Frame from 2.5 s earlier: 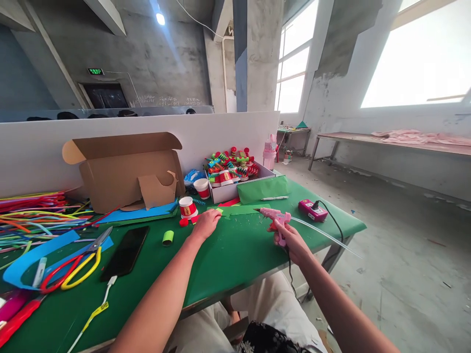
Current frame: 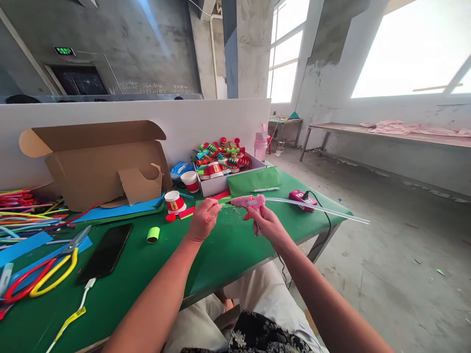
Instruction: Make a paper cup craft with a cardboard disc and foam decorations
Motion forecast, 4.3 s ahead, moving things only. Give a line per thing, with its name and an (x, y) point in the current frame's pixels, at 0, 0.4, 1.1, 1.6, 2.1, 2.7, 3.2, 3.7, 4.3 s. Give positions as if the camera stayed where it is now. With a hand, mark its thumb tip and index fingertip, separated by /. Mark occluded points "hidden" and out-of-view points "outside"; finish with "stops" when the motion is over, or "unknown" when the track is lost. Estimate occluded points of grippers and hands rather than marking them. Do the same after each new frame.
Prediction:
pink hot glue gun: (249, 202) (248, 202) (248, 203) (248, 203) (249, 203) (249, 204) (272, 204) (279, 209) (279, 209)
small green foam piece: (223, 203) (223, 204) (224, 204) (224, 204) (224, 203) (223, 203) (214, 205) (209, 202) hidden
left hand: (219, 205)/(224, 209) (220, 206)/(224, 210) (220, 205)/(225, 210) (221, 206)/(225, 209) (221, 206)/(225, 209) (220, 205)/(224, 208) (211, 201)/(214, 204) (208, 196)/(207, 200) (207, 201)/(208, 192)
right hand: (246, 205)/(246, 214) (245, 204)/(249, 216) (245, 204)/(250, 219) (246, 204)/(251, 219) (246, 206)/(251, 218) (245, 206)/(249, 217) (268, 209)/(272, 218) (243, 207)/(244, 214) (207, 199)/(210, 199)

